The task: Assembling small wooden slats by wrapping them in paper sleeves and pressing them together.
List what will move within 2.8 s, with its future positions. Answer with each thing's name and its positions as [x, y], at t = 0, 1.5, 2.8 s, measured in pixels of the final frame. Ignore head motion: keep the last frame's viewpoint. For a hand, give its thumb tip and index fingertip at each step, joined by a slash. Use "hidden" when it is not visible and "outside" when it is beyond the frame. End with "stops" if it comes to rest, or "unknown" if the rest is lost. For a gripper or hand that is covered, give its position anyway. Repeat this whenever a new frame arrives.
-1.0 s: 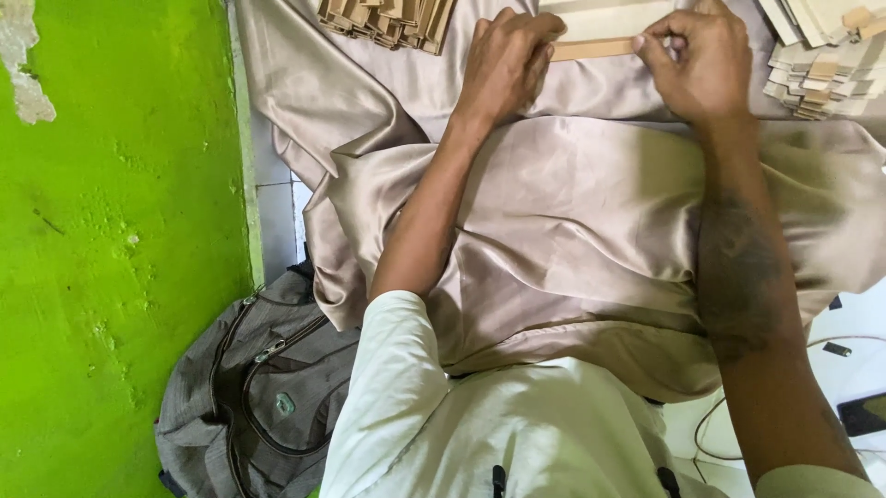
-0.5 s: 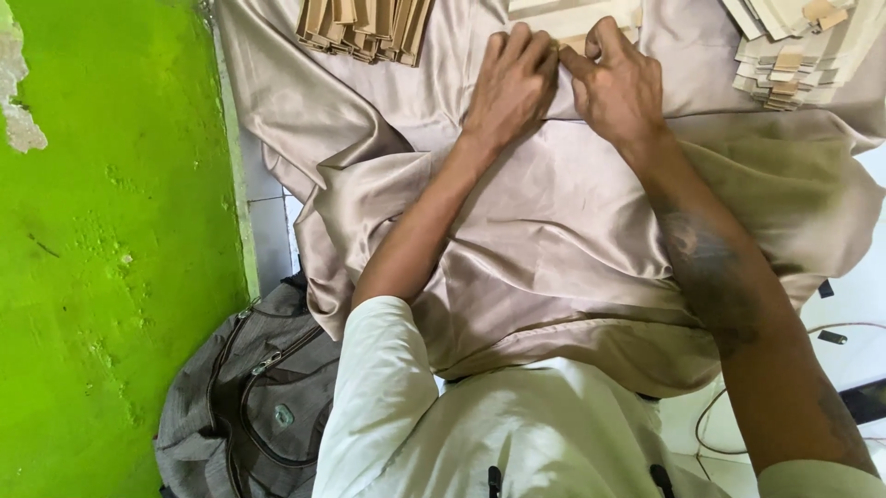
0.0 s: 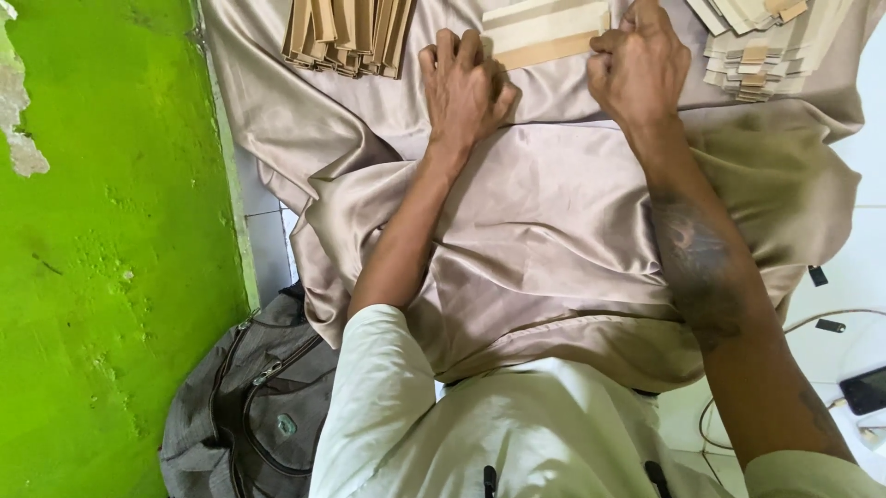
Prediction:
cream and brown paper sleeve: [547, 32] [544, 74] [535, 60]
left hand: [507, 88]/[486, 78] [525, 60]/[546, 28] [492, 79]/[484, 78]
right hand: [604, 60]/[594, 41] [561, 92]/[544, 65] [589, 67]/[577, 51]

